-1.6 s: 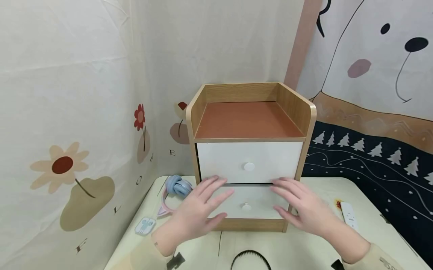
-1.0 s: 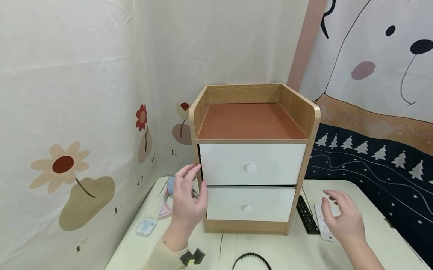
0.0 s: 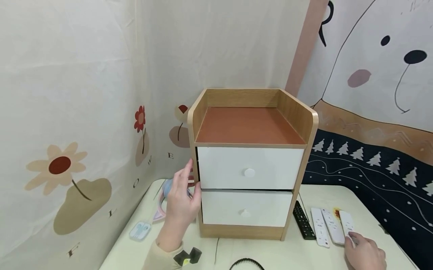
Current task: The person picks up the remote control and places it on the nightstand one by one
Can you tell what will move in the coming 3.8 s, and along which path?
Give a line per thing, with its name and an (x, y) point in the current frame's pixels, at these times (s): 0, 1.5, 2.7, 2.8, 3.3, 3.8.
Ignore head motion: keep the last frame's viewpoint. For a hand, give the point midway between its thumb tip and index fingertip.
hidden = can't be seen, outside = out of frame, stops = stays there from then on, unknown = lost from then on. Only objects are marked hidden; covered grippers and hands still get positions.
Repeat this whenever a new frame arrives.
white remote control: (348, 227) (351, 226) (334, 191) (334, 187) (326, 159) (327, 132)
right hand: (349, 241) (349, 238) (333, 206) (333, 202) (324, 173) (325, 146)

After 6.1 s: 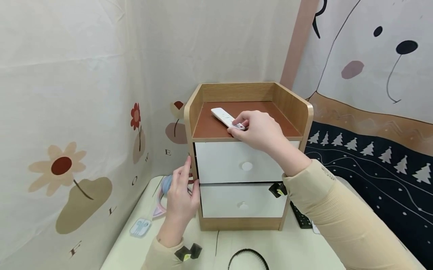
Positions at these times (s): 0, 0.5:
white remote control: (227, 119) (217, 116)
right hand: (226, 128) (214, 124)

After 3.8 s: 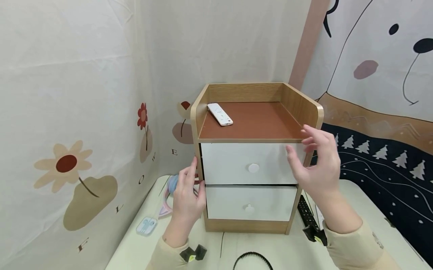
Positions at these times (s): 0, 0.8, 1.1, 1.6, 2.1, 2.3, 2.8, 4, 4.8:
white remote control: hidden (337, 223) (337, 223) (337, 223) (340, 219) (339, 219) (337, 220) (339, 219) (337, 214)
right hand: (291, 137) (334, 173) (337, 186) (336, 205) (337, 218) (337, 224) (336, 230) (337, 228) (335, 222)

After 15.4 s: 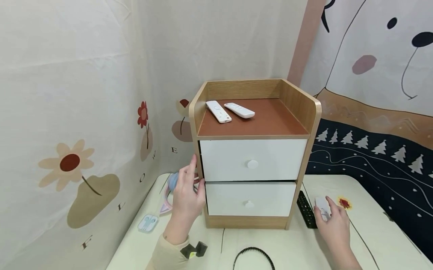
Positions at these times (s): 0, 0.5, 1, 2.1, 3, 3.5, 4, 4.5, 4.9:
white remote control: (323, 209) (323, 213) (323, 213) (323, 213) (318, 192) (322, 163) (322, 141) (328, 113) (332, 94)
right hand: (318, 203) (321, 214) (319, 218) (320, 220) (314, 200) (317, 171) (312, 144) (323, 122) (327, 106)

